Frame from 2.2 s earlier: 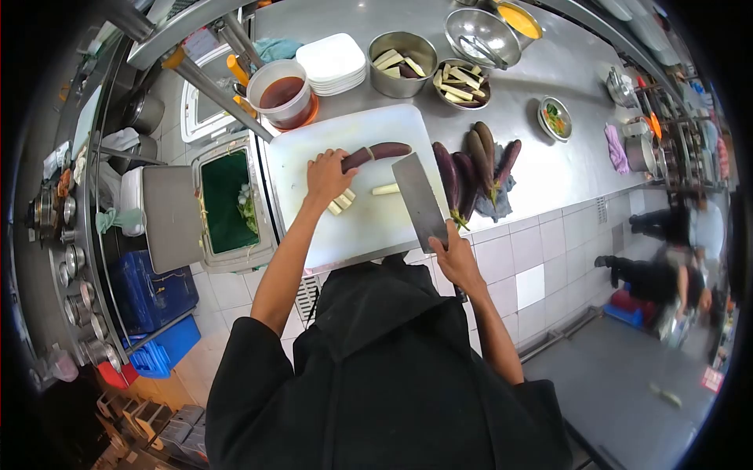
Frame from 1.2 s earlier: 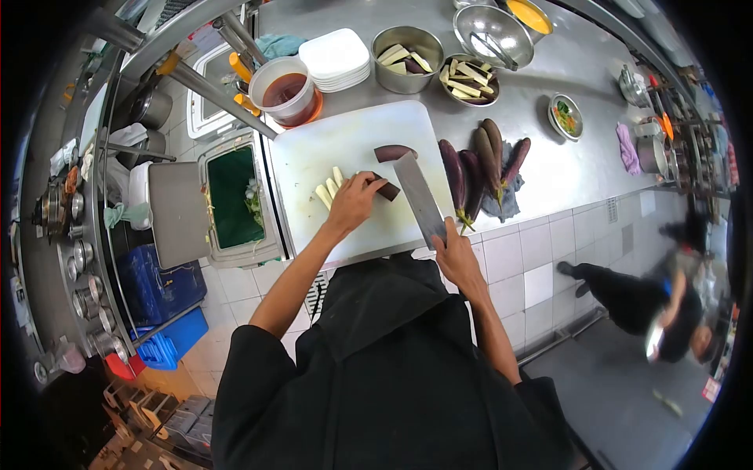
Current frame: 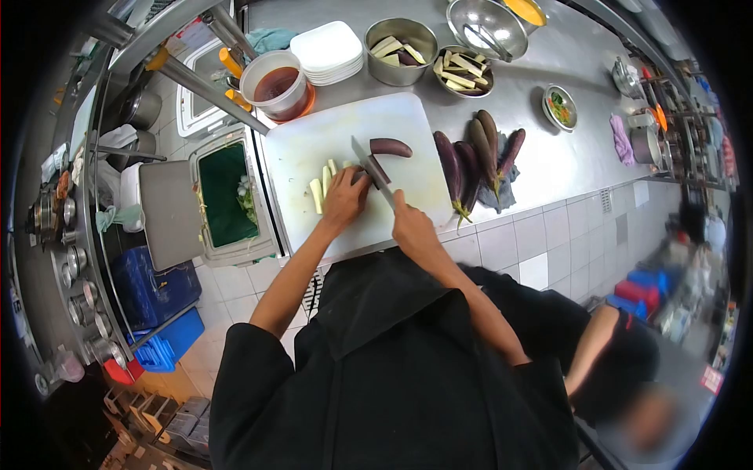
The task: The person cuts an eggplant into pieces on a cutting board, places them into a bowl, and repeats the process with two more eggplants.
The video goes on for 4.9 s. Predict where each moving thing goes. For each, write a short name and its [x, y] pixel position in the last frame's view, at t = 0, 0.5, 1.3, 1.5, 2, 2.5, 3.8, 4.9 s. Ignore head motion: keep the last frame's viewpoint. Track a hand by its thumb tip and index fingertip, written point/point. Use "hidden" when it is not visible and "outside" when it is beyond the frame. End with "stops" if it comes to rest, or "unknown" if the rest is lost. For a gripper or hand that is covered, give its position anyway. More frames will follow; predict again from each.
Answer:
steel cleaver: [374, 172] [409, 163] [381, 176] [381, 178] [372, 168] [380, 176] [395, 195] [397, 211]
left hand: [364, 187]/[369, 175] [348, 167]/[345, 160] [366, 180]/[364, 165] [365, 179]/[362, 166] [363, 176]/[359, 163] [365, 174]/[362, 162] [356, 189]/[355, 177] [356, 188]/[350, 179]
right hand: [401, 213]/[400, 199] [426, 206]/[434, 195] [406, 213]/[410, 201] [409, 217]/[409, 203] [397, 204]/[401, 191] [408, 217]/[406, 201] [413, 225]/[422, 211] [423, 243]/[426, 229]

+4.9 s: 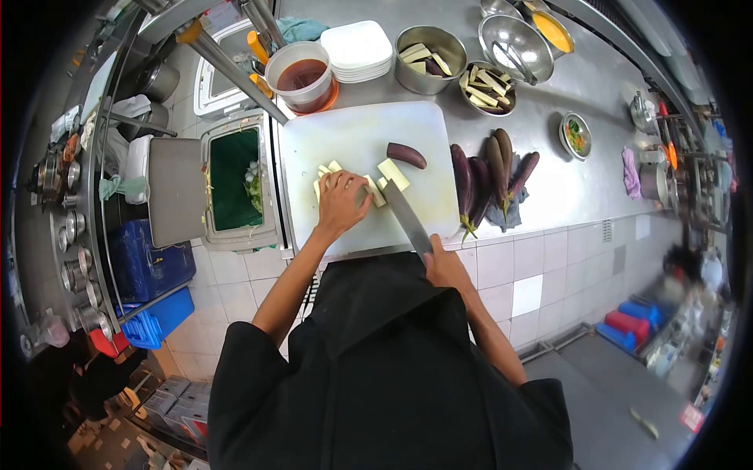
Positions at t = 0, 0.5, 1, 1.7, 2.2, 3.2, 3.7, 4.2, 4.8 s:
steel cleaver: [407, 219] [408, 186] [394, 169] [476, 195] [467, 184] [413, 186] [410, 180] [399, 171] [409, 183]
purple eggplant: [376, 190] [392, 185] [391, 185] [375, 173] [367, 196] hidden hidden hidden hidden
purple eggplant end piece: [407, 154] [407, 154] [407, 154] [407, 154] [408, 163] [398, 183] [397, 180] [393, 179] [394, 188]
left hand: [369, 191]/[365, 181] [391, 180]/[389, 171] [392, 181]/[388, 172] [397, 201]/[398, 193] [401, 163]/[408, 142] [395, 177]/[392, 162] [396, 176]/[393, 161] [396, 180]/[392, 165] [389, 185]/[389, 177]
right hand: [428, 253]/[433, 240] [432, 219]/[436, 211] [423, 203]/[421, 192] [479, 230]/[489, 220] [470, 214]/[480, 206] [428, 226]/[436, 218] [430, 223]/[432, 212] [416, 215]/[418, 203] [420, 221]/[430, 210]

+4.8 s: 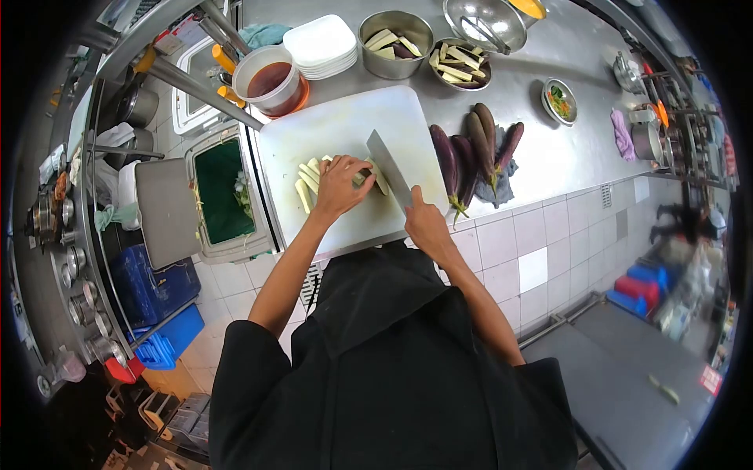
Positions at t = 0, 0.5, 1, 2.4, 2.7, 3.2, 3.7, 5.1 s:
steel cleaver: [389, 170] [381, 158] hidden [417, 171] [402, 173] [396, 169] [411, 190] [422, 103]
purple eggplant end piece: [375, 177] [373, 185] [372, 186] [385, 168] [391, 171] [393, 171] [378, 165] hidden
bunch of pale eggplant sticks: [311, 181] [311, 181] [311, 181] [311, 181] [311, 181] [311, 181] [316, 179] [418, 53]
left hand: [369, 175]/[368, 167] [368, 177]/[365, 167] [369, 181]/[365, 168] [365, 172]/[363, 164] [386, 165]/[387, 158] [386, 166]/[384, 157] [377, 166]/[373, 156] [432, 51]/[413, 23]

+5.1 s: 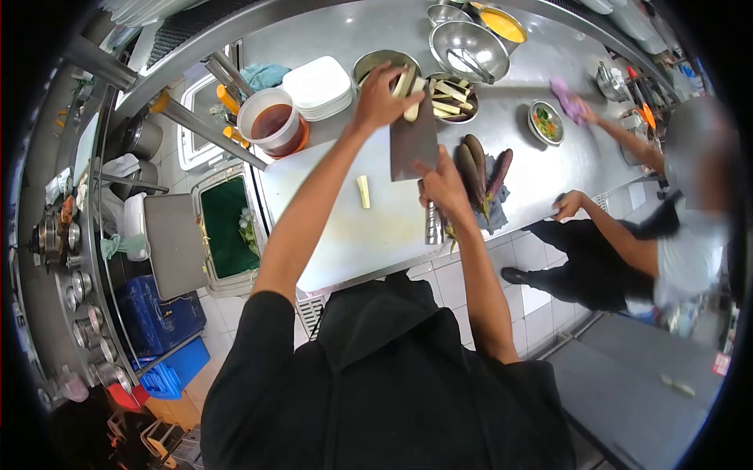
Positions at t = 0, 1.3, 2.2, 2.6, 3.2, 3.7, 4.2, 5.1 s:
steel cleaver: [413, 141] [425, 196] [383, 198] [370, 197] [340, 213] [395, 189] [363, 210] [354, 199]
bunch of pale eggplant sticks: [407, 92] [380, 81] stops
long brownish eggplant: [472, 174] [473, 168] [351, 186] [352, 190] [344, 202] stops
left hand: [419, 90]/[401, 63] [487, 188]/[472, 200] [323, 209]/[315, 199] [316, 215]/[313, 209] [309, 224]/[308, 218] [352, 208]/[350, 195] [344, 211]/[345, 204] [345, 212]/[349, 199]
right hand: [414, 162]/[420, 154] [423, 246]/[431, 232] [404, 235]/[408, 227] [389, 226]/[392, 217] [363, 241]/[366, 230] [407, 223]/[417, 214] [388, 244]/[392, 234] [381, 230]/[383, 216]

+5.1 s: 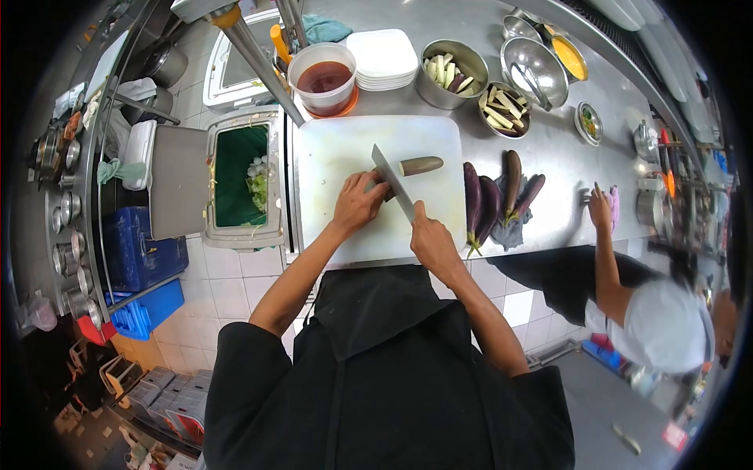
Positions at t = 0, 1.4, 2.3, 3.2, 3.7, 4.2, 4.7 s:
steel cleaver: [394, 182] [387, 200] [406, 189] [414, 209] [468, 212] [439, 199] [436, 189]
brownish eggplant end piece: [421, 166] [421, 166] [421, 166] [421, 166] [426, 197] stops
left hand: [378, 192]/[387, 180] [374, 200]/[377, 192] [389, 185]/[390, 179] [389, 185]/[387, 179] [413, 194]/[425, 185] stops
right hand: [413, 221]/[419, 208] [401, 238]/[408, 229] [424, 230]/[427, 219] [430, 245]/[435, 232] [470, 247]/[480, 242] [445, 240]/[455, 233] [444, 234]/[451, 222]

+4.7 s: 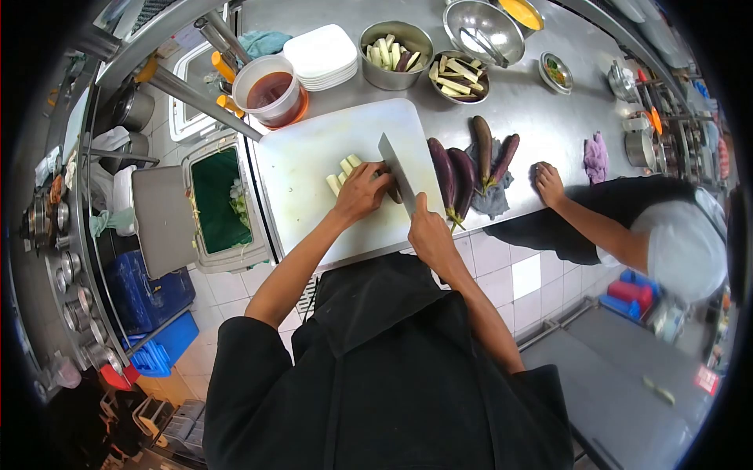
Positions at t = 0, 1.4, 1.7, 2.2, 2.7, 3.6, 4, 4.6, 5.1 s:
steel cleaver: [398, 173] [398, 177] [387, 179] [386, 176] [377, 158] [406, 173] [403, 166] [441, 185] [408, 189]
long brownish eggplant: [344, 174] [344, 174] [344, 174] [344, 174] [344, 174] [344, 174] [344, 174] [371, 176] [391, 162]
brownish eggplant end piece: [391, 184] [382, 175] [380, 178] [381, 176] [379, 176] [400, 175] [402, 167] [395, 167] [395, 159]
left hand: [384, 183]/[390, 175] [374, 171]/[374, 168] [372, 173]/[373, 168] [373, 169]/[374, 163] [372, 170]/[373, 164] [392, 167]/[395, 161] [394, 167]/[395, 160] [366, 158]/[362, 150] [401, 163]/[384, 139]
right hand: [416, 215]/[420, 203] [411, 217]/[421, 208] [400, 219]/[407, 213] [400, 216]/[406, 211] [392, 202]/[397, 189] [422, 212]/[427, 205] [418, 210]/[420, 199] [441, 218]/[454, 206] [409, 214]/[420, 198]

